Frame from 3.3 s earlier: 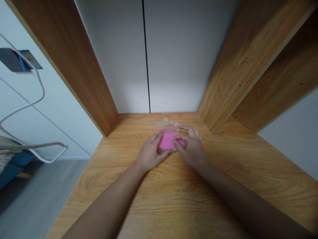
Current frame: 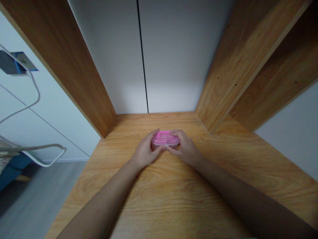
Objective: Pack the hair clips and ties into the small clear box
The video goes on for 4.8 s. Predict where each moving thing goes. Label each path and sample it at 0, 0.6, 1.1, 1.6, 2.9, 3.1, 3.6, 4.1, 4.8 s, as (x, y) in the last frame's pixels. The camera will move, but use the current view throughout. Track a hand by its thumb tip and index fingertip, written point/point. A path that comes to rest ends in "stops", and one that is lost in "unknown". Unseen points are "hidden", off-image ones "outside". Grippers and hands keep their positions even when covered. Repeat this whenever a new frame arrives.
small clear oval box with hinged lid: (165, 141) (176, 130) (201, 124) stops
pink oval insert tray: (165, 138) (176, 128) (202, 122) stops
left hand: (164, 147)/(159, 130) (159, 142)/(151, 126) (158, 143)/(153, 129) (160, 148)/(162, 140) (161, 150)/(163, 143) stops
right hand: (168, 147)/(170, 135) (178, 137)/(181, 128) (197, 127)/(207, 123) (172, 146)/(169, 134) (170, 154)/(165, 144) (170, 154)/(165, 144) (170, 154)/(165, 144) (170, 154)/(165, 144) (173, 150)/(168, 141)

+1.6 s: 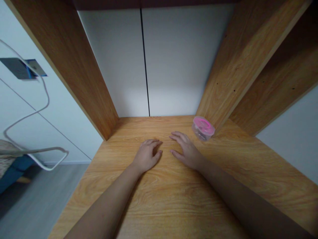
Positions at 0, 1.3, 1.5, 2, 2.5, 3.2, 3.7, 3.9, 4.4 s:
right hand: (173, 149)/(170, 137) (171, 157)/(166, 147) (171, 158)/(166, 147) (171, 157)/(166, 147) (171, 158)/(166, 147) (174, 154)/(169, 144) (199, 131)/(200, 122) stops

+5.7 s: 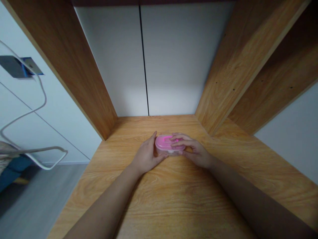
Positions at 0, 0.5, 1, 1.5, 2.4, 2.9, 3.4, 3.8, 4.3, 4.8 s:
left hand: (166, 156)/(158, 133) (169, 158)/(161, 142) (169, 155)/(159, 134) (167, 153)/(161, 132) (169, 154)/(164, 136) (167, 156)/(161, 133) (167, 156)/(151, 127) (166, 158)/(153, 128) (168, 157)/(163, 136) (167, 157)/(162, 136)
right hand: (179, 152)/(172, 146) (178, 147)/(171, 148) (173, 145)/(175, 143) (171, 145)/(174, 139) (171, 149)/(178, 145) (172, 147)/(180, 144) (177, 145)/(179, 128) (174, 148)/(173, 132) (173, 150)/(172, 137) (173, 152)/(174, 134)

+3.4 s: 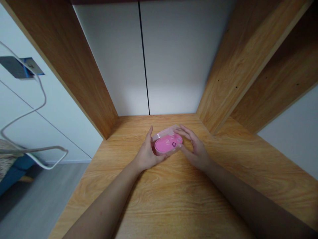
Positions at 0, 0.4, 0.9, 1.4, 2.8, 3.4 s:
pink oval insert tray: (168, 143) (170, 144) (170, 144) (171, 144) hidden (195, 132)
left hand: (168, 156)/(152, 126) (167, 157)/(154, 127) (168, 156)/(163, 135) (168, 156)/(163, 135) (165, 151)/(157, 132) (165, 151)/(158, 133)
right hand: (177, 144)/(179, 127) (175, 147)/(173, 131) (174, 150)/(173, 136) (174, 151)/(175, 134) unknown

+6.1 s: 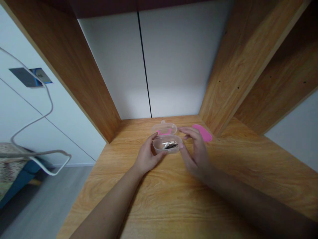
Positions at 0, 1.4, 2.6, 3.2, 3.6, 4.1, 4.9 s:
small clear oval box with hinged lid: (167, 144) (173, 147) (174, 148) (165, 141) stops
black snap hair clip: (171, 146) (174, 154) (174, 165) stops
silver alligator hair clip: hidden (169, 160) (171, 170) stops
silver alligator hair clip: hidden (177, 161) (176, 172) stops
wavy metal hair clip: hidden hidden (186, 166) (186, 166) (183, 161) (185, 153) hidden
left hand: (165, 152)/(158, 134) (167, 160)/(170, 141) (169, 157)/(169, 138) (163, 147)/(157, 137) stops
right hand: (183, 148)/(183, 134) (187, 142)/(183, 142) (188, 141)/(185, 132) (181, 152)/(182, 152) (178, 163)/(173, 160) (179, 153)/(175, 153) (176, 168)/(165, 160)

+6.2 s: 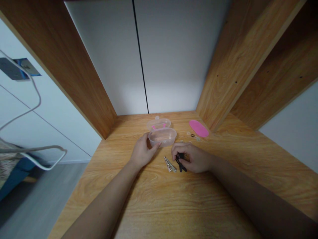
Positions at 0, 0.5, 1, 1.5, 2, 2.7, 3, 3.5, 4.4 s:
black snap hair clip: (180, 159) (176, 158) (176, 159) (172, 164) (171, 158) (169, 159) (170, 157) (173, 157) (179, 160)
black snap hair clip: (181, 166) (180, 166) (181, 167) (176, 163) (174, 164) (176, 163) (176, 163) (176, 163) (175, 165)
silver alligator hair clip: (172, 166) (172, 166) (172, 166) (172, 166) (170, 166) (165, 168) stops
right hand: (182, 161)/(176, 162) (178, 163)/(171, 156) (178, 163)/(169, 157) (175, 158)/(168, 157) (176, 172)/(178, 168) (174, 161)/(169, 157) (174, 153)/(170, 155) (175, 151)/(172, 150) (173, 165)/(171, 166)

